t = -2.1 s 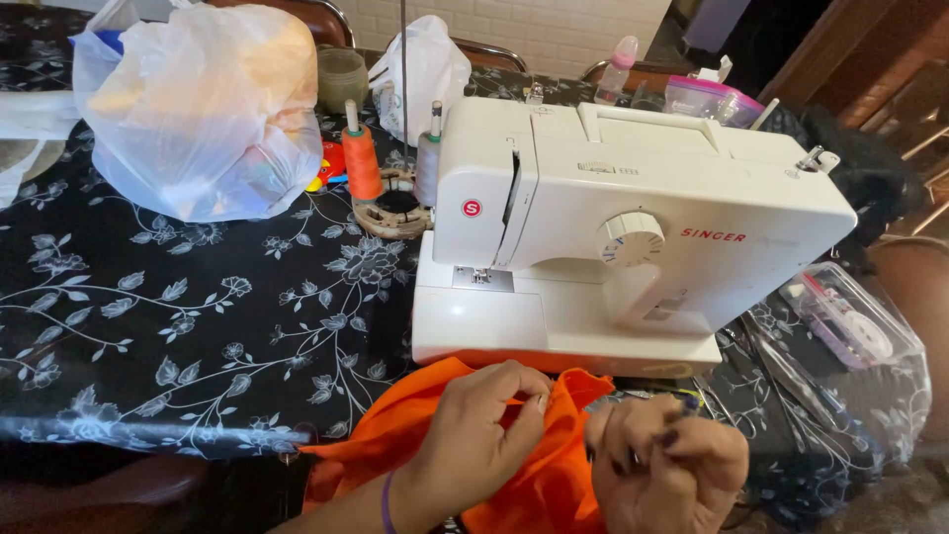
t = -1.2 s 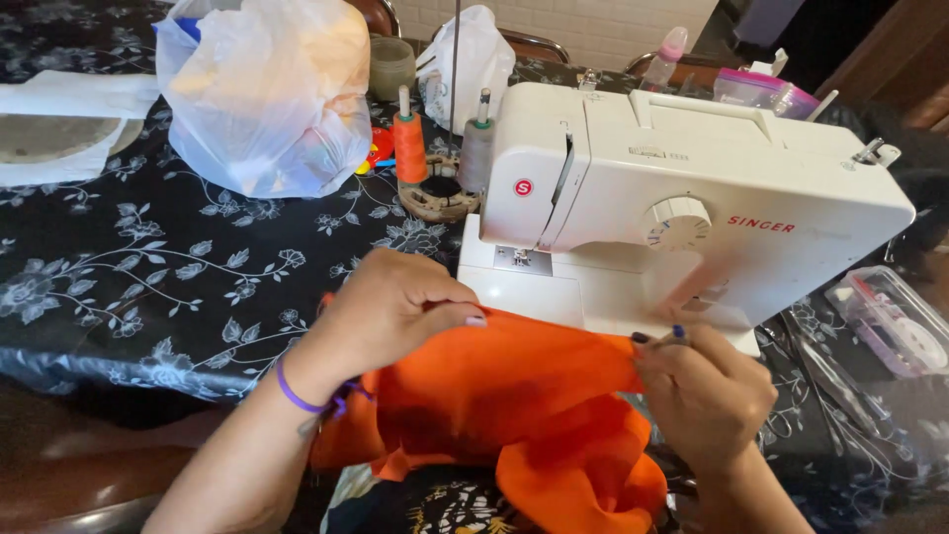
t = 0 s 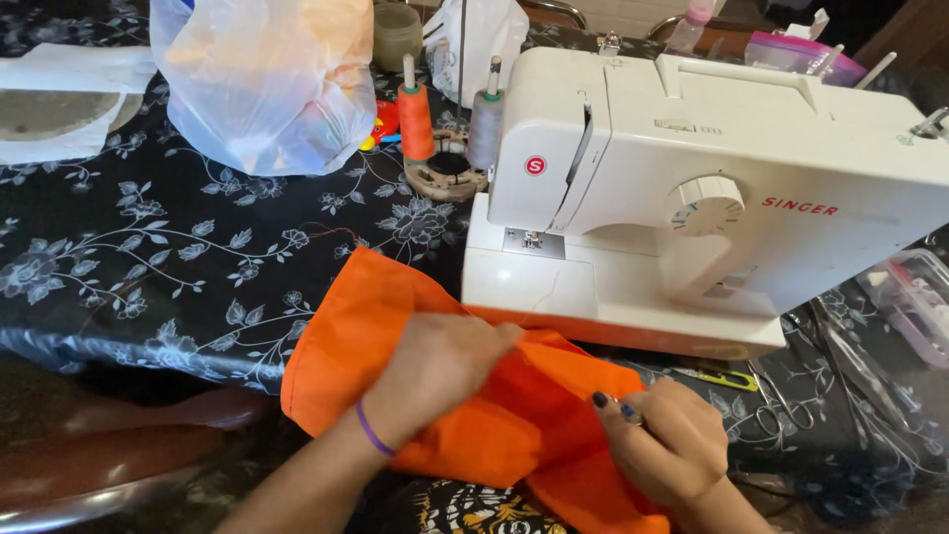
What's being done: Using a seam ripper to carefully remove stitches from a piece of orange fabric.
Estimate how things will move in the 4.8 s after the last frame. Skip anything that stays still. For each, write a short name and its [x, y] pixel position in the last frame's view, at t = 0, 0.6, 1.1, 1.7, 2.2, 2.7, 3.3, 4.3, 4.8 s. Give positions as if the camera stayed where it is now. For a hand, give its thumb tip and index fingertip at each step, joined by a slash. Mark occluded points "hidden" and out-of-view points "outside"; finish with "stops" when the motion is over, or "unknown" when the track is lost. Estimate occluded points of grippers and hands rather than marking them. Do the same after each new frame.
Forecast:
blue-handled seam ripper: [629, 412] [590, 424] [551, 443] [675, 338] [577, 316] [573, 325] [574, 319] [547, 327] [566, 298]
left hand: [500, 330]/[502, 349] [489, 311]/[504, 316] [491, 358]/[496, 328] [508, 345]/[516, 340] [543, 382]/[531, 347] [533, 353]/[536, 358] [529, 354]/[480, 359] [517, 362]/[474, 354] [534, 356]/[535, 362]
right hand: [610, 393]/[624, 420] [579, 412]/[610, 443] [556, 445]/[582, 467] [638, 366]/[626, 345] [561, 343]/[549, 339] [552, 336]/[547, 341] [557, 331]/[548, 331] [542, 341]/[538, 347] [558, 337]/[546, 334]

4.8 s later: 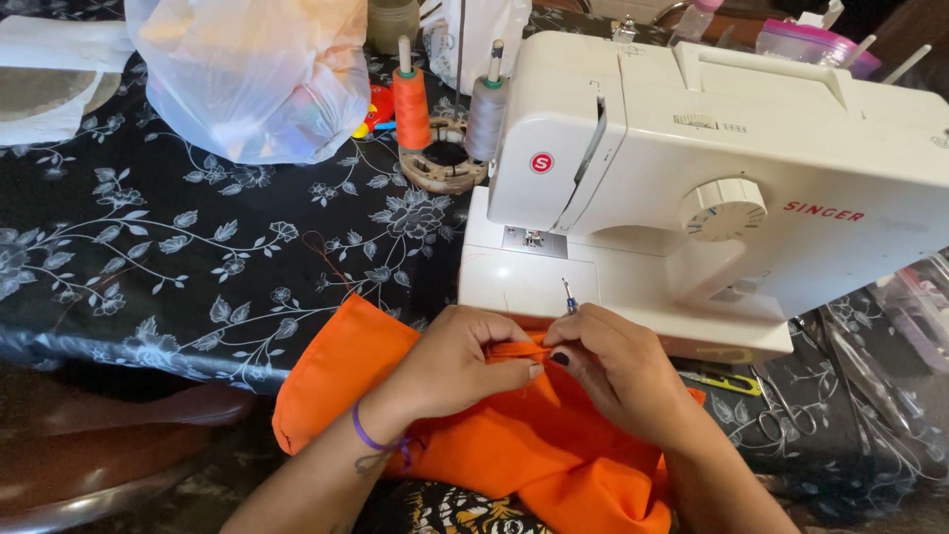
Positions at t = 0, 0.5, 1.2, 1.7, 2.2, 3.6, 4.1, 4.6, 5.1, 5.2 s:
orange fabric: [497, 427] [502, 428] [505, 427] [506, 429] [507, 430] [518, 434] [522, 434] [534, 438] stops
blue-handled seam ripper: [571, 304] [572, 329] [619, 316] [585, 371] [584, 368] [608, 383] [631, 434] [575, 453] [600, 431] [604, 402]
left hand: [537, 365]/[537, 371] [532, 363]/[535, 381] [546, 371]/[521, 390] [548, 379]/[538, 391] [555, 379]/[549, 388] [565, 385]/[560, 393] [563, 375]/[559, 370] [541, 382]/[553, 347] [537, 387]/[541, 326] [540, 393]/[539, 324]
right hand: [562, 346]/[549, 342] [566, 345]/[552, 345] [636, 344]/[597, 325] [605, 373]/[595, 354] [602, 371]/[590, 349] [589, 372]/[581, 376] [589, 371]/[594, 365] [563, 375]/[576, 395] [601, 477]/[572, 398] [616, 413]/[608, 394]

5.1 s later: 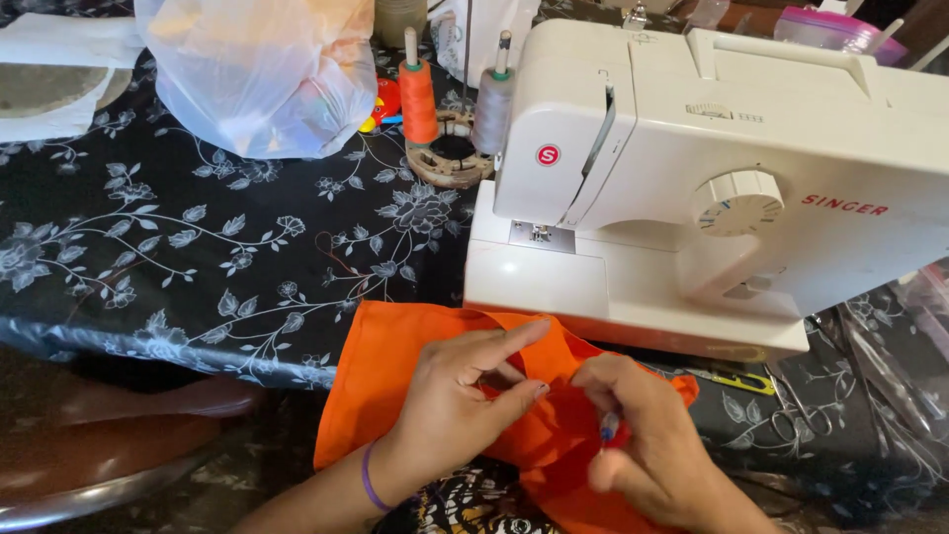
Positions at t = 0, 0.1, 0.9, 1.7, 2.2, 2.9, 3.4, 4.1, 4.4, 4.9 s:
orange fabric: [534, 430] [535, 433] [544, 438] [548, 442] [554, 442] [554, 443] [554, 443] [559, 450] [559, 450] [557, 439]
blue-handled seam ripper: [607, 430] [612, 400] [577, 381] [577, 381] [568, 391] [566, 388] [563, 399] [566, 407] [563, 417] [567, 399]
left hand: [542, 384]/[547, 323] [546, 391]/[545, 320] [540, 399]/[558, 334] [549, 405]/[567, 335] [543, 403]/[570, 334] [543, 406]/[572, 335] [543, 401]/[574, 336] [551, 420]/[586, 347] [547, 414]/[589, 351] [551, 401]/[575, 316]
right hand: [607, 477]/[578, 396] [624, 412]/[616, 391] [574, 380]/[589, 370] [577, 379]/[594, 370] [574, 387]/[591, 378] [575, 385]/[594, 377] [577, 390]/[589, 384] [581, 398]/[585, 394] [580, 410]/[583, 415] [577, 391]/[600, 392]

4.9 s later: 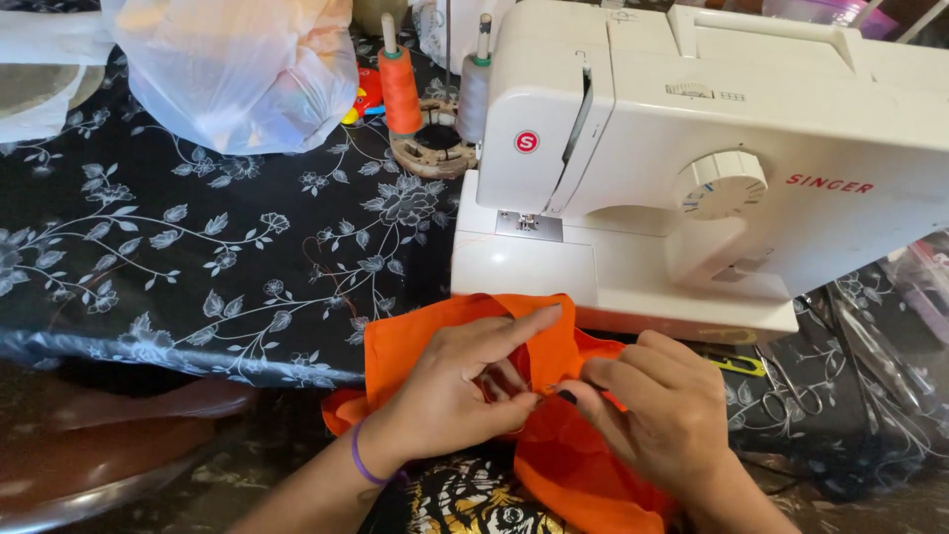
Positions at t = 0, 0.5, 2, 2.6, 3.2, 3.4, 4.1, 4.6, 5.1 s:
orange fabric: [544, 430] [545, 431] [548, 428] [545, 428] [535, 431] [530, 417] [539, 422] stops
blue-handled seam ripper: [553, 390] [549, 386] [562, 392] [584, 427] [605, 407] [579, 382] [566, 361] [570, 363] [562, 450]
left hand: [538, 392]/[559, 306] [534, 391]/[564, 308] [536, 394]/[558, 298] [532, 394]/[565, 301] [549, 394]/[554, 301] [532, 362]/[546, 300] [529, 380]/[557, 311] [532, 383]/[563, 318] [538, 380]/[574, 314]
right hand: [563, 381]/[586, 381] [561, 379]/[583, 378] [573, 387]/[584, 380] [553, 383]/[549, 374] [566, 402]/[589, 380] [611, 373]/[594, 376] [589, 359]/[591, 354] [596, 345]/[584, 361] [586, 434]/[574, 439]

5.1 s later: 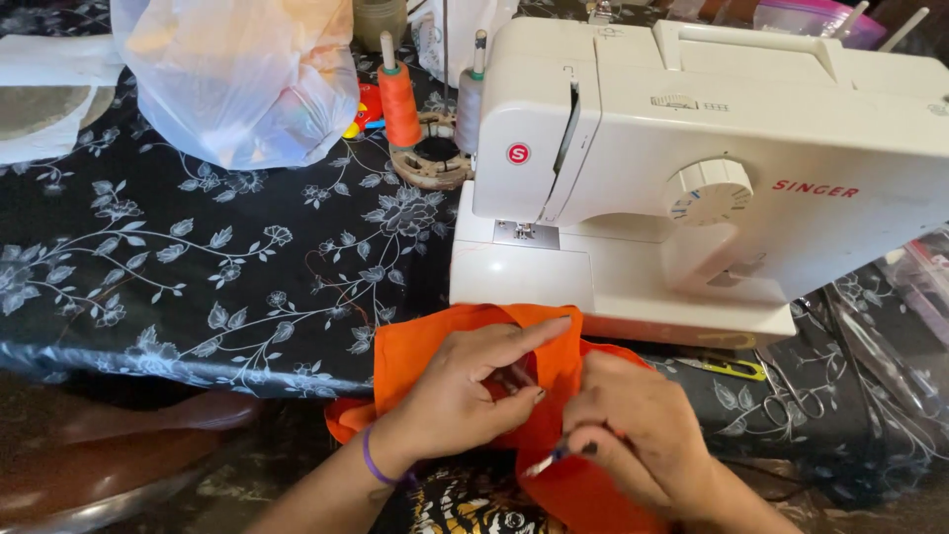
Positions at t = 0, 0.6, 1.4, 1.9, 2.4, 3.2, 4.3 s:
blue-handled seam ripper: [556, 454] [575, 369] stops
right hand: [578, 437]/[569, 443] [594, 362]/[599, 359] stops

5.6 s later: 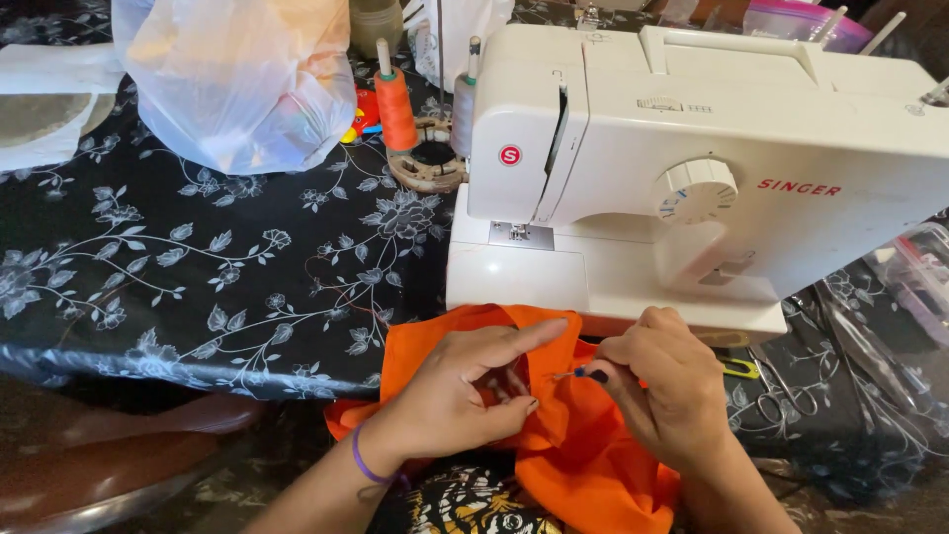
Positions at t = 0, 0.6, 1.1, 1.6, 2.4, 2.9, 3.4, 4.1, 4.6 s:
blue-handled seam ripper: [578, 372] [578, 375] [582, 377] [578, 377] [570, 429] [571, 378] [569, 382] [560, 392] [609, 359]
left hand: [528, 398]/[563, 323] [528, 395]/[566, 322] [530, 393]/[566, 320] [532, 395]/[568, 322] [531, 384]/[569, 316] [532, 390]/[563, 313] [534, 390]/[569, 315] [544, 378]/[553, 298] [547, 344]/[539, 361]
right hand: [597, 363]/[599, 363] [595, 365]/[598, 364] [600, 365]/[605, 366] [593, 364]/[602, 368] [592, 409]/[586, 422] [589, 365]/[593, 366] [582, 371]/[590, 373] [565, 373]/[568, 358] [591, 359]/[562, 333]

